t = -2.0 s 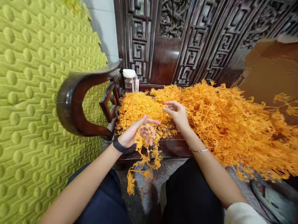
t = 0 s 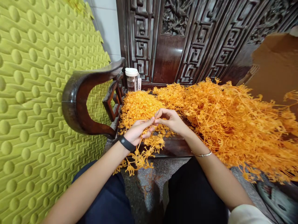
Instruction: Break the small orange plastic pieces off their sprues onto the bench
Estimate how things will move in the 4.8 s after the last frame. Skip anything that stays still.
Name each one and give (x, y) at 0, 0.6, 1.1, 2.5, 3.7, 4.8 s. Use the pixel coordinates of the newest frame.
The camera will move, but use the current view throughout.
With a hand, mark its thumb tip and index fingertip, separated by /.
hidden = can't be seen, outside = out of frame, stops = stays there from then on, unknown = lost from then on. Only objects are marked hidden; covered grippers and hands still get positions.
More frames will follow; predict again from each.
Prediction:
orange plastic branched sprue: (143, 152) (146, 156) (141, 152) (151, 139) (144, 151) (143, 151)
left hand: (157, 118)/(157, 126) (159, 126)/(162, 115) (150, 116)/(159, 118) (148, 116)/(152, 119) (155, 124)/(163, 123) (153, 125)/(156, 132)
right hand: (154, 122)/(158, 121) (167, 106)/(170, 108) (168, 103)/(166, 102) (153, 124)/(149, 121) (159, 114)/(160, 118) (159, 113)/(159, 122)

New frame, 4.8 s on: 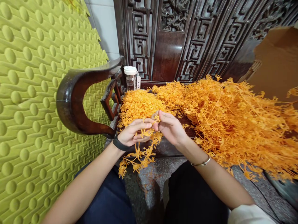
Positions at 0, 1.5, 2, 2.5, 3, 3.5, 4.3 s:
left hand: (152, 124)/(155, 131) (137, 114)/(141, 132) (139, 112)/(139, 131) (138, 113)/(139, 132) (142, 113)/(143, 132) (145, 110)/(138, 134) (149, 114)/(136, 137)
right hand: (159, 112)/(159, 122) (165, 113)/(165, 114) (165, 115)/(163, 114) (164, 114)/(160, 113) (150, 127)/(150, 119) (153, 123)/(156, 122) (152, 121)/(155, 122)

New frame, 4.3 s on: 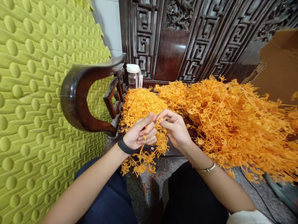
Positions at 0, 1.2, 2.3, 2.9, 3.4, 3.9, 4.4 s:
orange plastic branched sprue: (149, 151) (149, 152) (153, 160) (154, 161) (171, 124) (172, 128) (163, 116)
left hand: (153, 112)/(139, 135) (156, 117)/(141, 136) (145, 107)/(168, 124) (130, 102)/(166, 117) (129, 99)/(160, 111) (162, 131)/(165, 117) (156, 118)/(159, 125)
right hand: (157, 120)/(159, 121) (162, 117)/(164, 118) (172, 118)/(170, 116) (160, 140)/(154, 138) (189, 100)/(178, 103) (179, 114)/(170, 97) (179, 103)/(176, 94)

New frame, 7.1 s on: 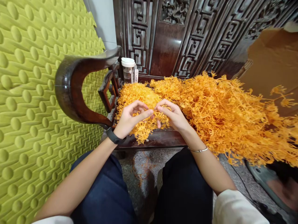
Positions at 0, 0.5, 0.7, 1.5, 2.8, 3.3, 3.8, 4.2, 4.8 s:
orange plastic branched sprue: (144, 123) (144, 120) (146, 124) (146, 134) (143, 143) (148, 133) (149, 130) (150, 130) (146, 135)
left hand: (153, 112)/(149, 111) (145, 105)/(149, 108) (149, 109)/(146, 118) (157, 121)/(149, 130) (153, 128)/(161, 117) (152, 120)/(153, 116) (151, 117)/(152, 116) (151, 118)/(153, 119) (154, 118)/(152, 120)
right hand: (158, 109)/(157, 111) (155, 116)/(151, 112) (164, 103)/(158, 108) (153, 119)/(151, 116) (170, 102)/(172, 102) (163, 108)/(165, 106) (159, 109)/(156, 109) (153, 121)/(151, 116) (154, 118)/(158, 114)

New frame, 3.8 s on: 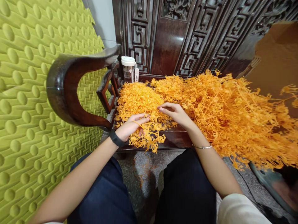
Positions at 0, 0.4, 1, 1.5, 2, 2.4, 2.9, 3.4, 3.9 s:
orange plastic branched sprue: (149, 133) (150, 132) (146, 138) (148, 139) (143, 143) (140, 147) (132, 148) (143, 134) (147, 134)
left hand: (151, 119)/(153, 117) (152, 120)/(154, 121) (154, 120)/(153, 121) (155, 121)/(155, 124) (154, 123)/(153, 129) (152, 125)/(151, 131) (145, 122)/(143, 129) (147, 114)/(146, 119) (150, 116)/(145, 122)
right hand: (160, 111)/(157, 110) (154, 123)/(151, 118) (155, 120)/(159, 115) (161, 115)/(165, 114) (160, 113)/(162, 115) (159, 116)/(160, 116) (168, 110)/(168, 114) (162, 109)/(164, 110) (158, 110)/(154, 110)

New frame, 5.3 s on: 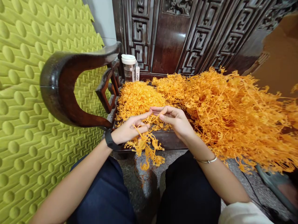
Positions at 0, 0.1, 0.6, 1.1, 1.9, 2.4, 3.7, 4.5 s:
orange plastic branched sprue: (147, 144) (147, 146) (145, 149) (146, 151) (148, 139) (151, 138) (151, 129) (141, 129)
left hand: (152, 128)/(154, 112) (152, 128)/(155, 113) (151, 129)/(156, 114) (152, 130)/(157, 111) (151, 119)/(148, 128) (152, 120)/(152, 125) (147, 112)/(150, 117) (142, 120)/(143, 116)
right hand: (158, 116)/(162, 119) (159, 116)/(163, 119) (161, 116)/(165, 118) (160, 115)/(163, 116) (151, 123)/(152, 118) (151, 118)/(156, 119) (172, 108)/(168, 99) (155, 124)/(157, 121)

